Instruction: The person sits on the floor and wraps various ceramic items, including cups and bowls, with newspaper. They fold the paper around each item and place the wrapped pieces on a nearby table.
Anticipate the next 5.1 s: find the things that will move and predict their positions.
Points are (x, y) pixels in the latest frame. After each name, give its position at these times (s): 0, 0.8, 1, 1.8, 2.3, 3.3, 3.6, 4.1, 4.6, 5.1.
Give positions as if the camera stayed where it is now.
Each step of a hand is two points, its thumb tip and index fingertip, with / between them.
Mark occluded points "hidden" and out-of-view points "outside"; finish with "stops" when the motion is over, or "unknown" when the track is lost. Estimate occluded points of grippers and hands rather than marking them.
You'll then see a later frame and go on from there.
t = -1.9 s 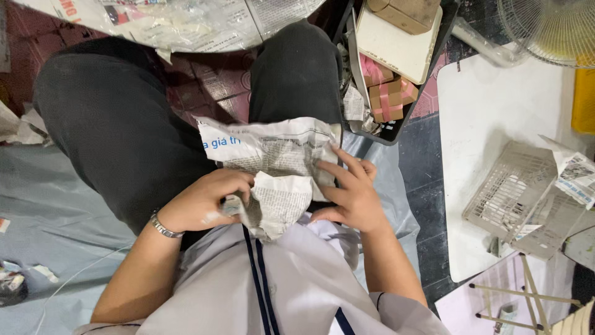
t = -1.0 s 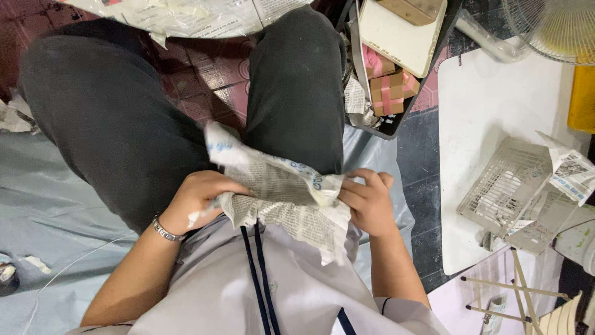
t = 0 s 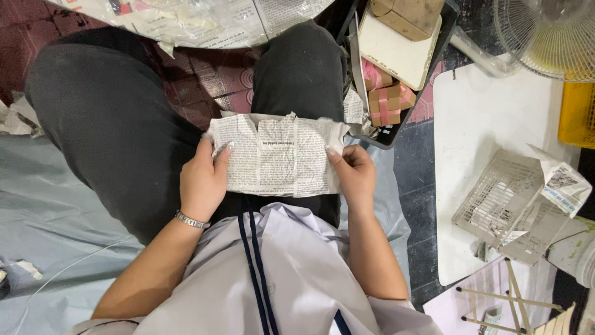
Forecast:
newspaper sheet with blue headline: (276, 155) (281, 157) (289, 159) (299, 173) (291, 162) (285, 151) (284, 155) (281, 128) (282, 146) (293, 156)
left hand: (228, 149)/(218, 145) (300, 221)/(310, 167) (287, 198)/(313, 170) (277, 197)/(305, 199) (273, 203)/(284, 186) (267, 188)/(262, 189) (266, 166)/(260, 152) (264, 153)/(263, 144) (265, 179)/(282, 171) (263, 182)/(286, 166)
right hand: (331, 153)/(338, 160) (337, 179)/(352, 171) (340, 196)/(350, 182) (337, 184)/(320, 178) (321, 198)/(322, 188) (315, 138)/(329, 135) (311, 141)/(334, 132) (302, 188)/(303, 172) (309, 180)/(293, 164) (323, 177)/(302, 165)

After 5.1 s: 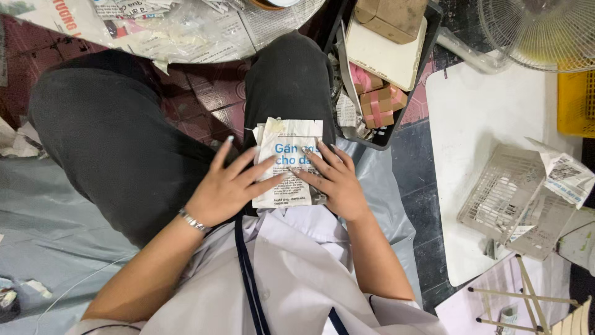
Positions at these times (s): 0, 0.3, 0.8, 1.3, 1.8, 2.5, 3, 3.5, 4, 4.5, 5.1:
newspaper sheet with blue headline: (289, 164) (290, 168) (288, 151) (255, 131) outside outside outside outside stops
left hand: (261, 189)/(282, 173) (278, 184)/(294, 173) (277, 147)/(264, 147) (244, 146)/(250, 124) outside outside outside outside outside outside outside
right hand: (319, 184)/(298, 172) (312, 187)/(303, 175) (309, 148)/(330, 139) (289, 126)/(304, 112) outside outside outside (179, 14)/outside outside outside outside

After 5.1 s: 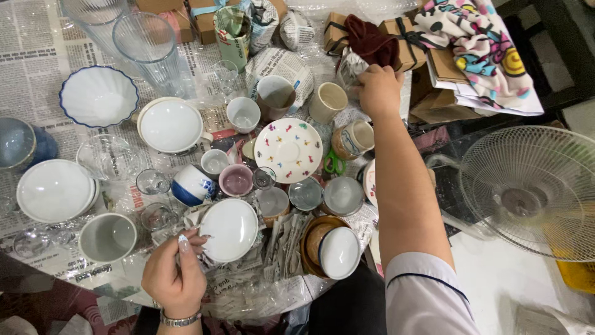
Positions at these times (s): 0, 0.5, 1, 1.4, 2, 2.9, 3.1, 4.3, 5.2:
newspaper sheet with Asian Cup headline: (352, 70) (334, 306) outside outside outside outside outside (86, 304) (105, 276)
white cup with turquoise inside: hidden hidden hidden outside outside outside outside (222, 135) (139, 183)
left hand: (184, 239)/(189, 230) (266, 316)/(246, 266) outside/(241, 332) outside outside outside outside (95, 309)/(108, 282) (87, 298)/(109, 264)
right hand: (357, 88)/(359, 84) (336, 299)/(336, 296) outside (293, 330)/(286, 310) outside outside/(300, 328) (352, 333)/(349, 301) (252, 121)/(251, 98) (292, 266)/(300, 240)

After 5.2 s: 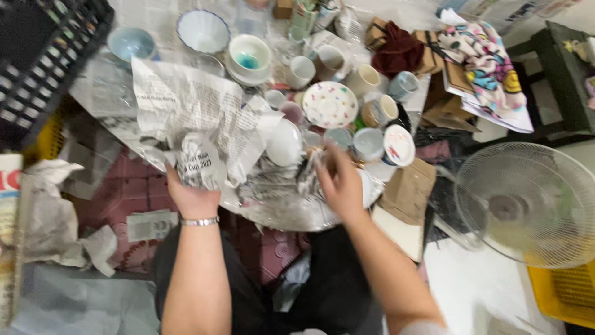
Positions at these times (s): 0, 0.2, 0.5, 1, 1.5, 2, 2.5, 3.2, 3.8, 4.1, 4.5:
newspaper sheet with Asian Cup headline: (200, 126) (243, 143) (292, 180) (335, 262) (316, 289) (322, 292) (317, 306) (320, 304) (327, 293) stops
left hand: (166, 160)/(186, 140) (197, 166)/(217, 151) (254, 203)/(267, 190) (300, 282)/(296, 258) (291, 306)/(325, 292) outside outside outside (300, 291)/(301, 299) (299, 294)/(291, 285) (348, 326)/(353, 289)
right hand: (320, 171)/(329, 151) (353, 244)/(356, 236) (325, 278)/(346, 262) (343, 310)/(352, 298) outside outside/(356, 321) outside/(349, 314) outside (363, 282)/(364, 280) (361, 279)/(371, 276) (358, 278)/(369, 273)

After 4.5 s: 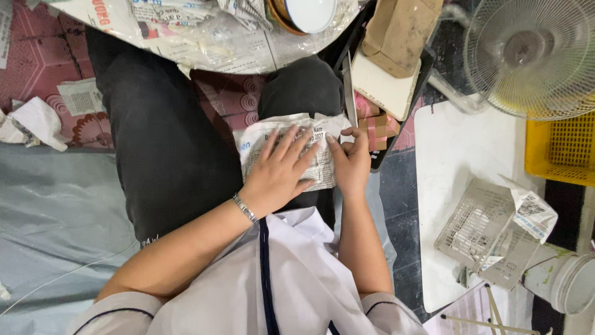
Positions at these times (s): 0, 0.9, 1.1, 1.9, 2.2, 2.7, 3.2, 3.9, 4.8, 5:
newspaper sheet with Asian Cup headline: (292, 154) (317, 140) (306, 157) (307, 169) (310, 154) (301, 146) (308, 140) (303, 153) (298, 180) (296, 182)
left hand: (311, 184)/(316, 146) (299, 208)/(317, 162) (292, 181)/(321, 169) (277, 199)/(305, 190) (280, 150)/(282, 153) (278, 136)/(253, 120) (283, 160)/(278, 143) (278, 148)/(259, 134) (280, 181)/(295, 158) (275, 173)/(289, 163)
right hand: (330, 140)/(343, 135) (345, 171)/(337, 166) (315, 203)/(308, 213) (341, 184)/(323, 174) (332, 160)/(332, 156) (322, 142)/(334, 143) (340, 141)/(339, 138) (331, 145)/(338, 149) (315, 175)/(308, 166) (315, 178)/(308, 174)

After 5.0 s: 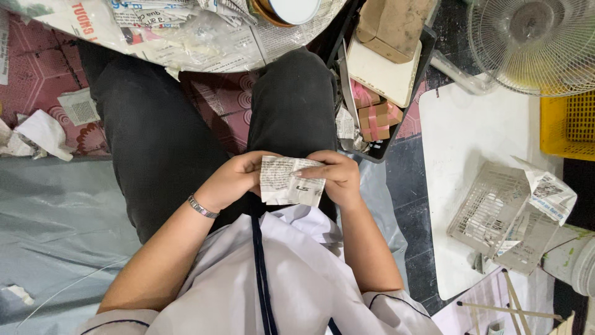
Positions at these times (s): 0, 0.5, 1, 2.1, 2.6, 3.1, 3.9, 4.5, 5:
newspaper sheet with Asian Cup headline: (292, 181) (265, 157) outside outside outside outside outside stops
blue-rimmed cup nested in brown bowl: (288, 9) (288, 9) (288, 9) outside (306, 3) (303, 10) (290, 14) stops
left hand: (270, 173)/(284, 161) (256, 151)/(256, 140) outside outside outside outside outside (270, 133)/(286, 150) (258, 124)/(284, 152)
right hand: (311, 175)/(303, 172) (286, 146)/(277, 142) outside (271, 50)/outside (285, 41)/outside (289, 47)/outside (280, 50)/outside (272, 53)/outside outside

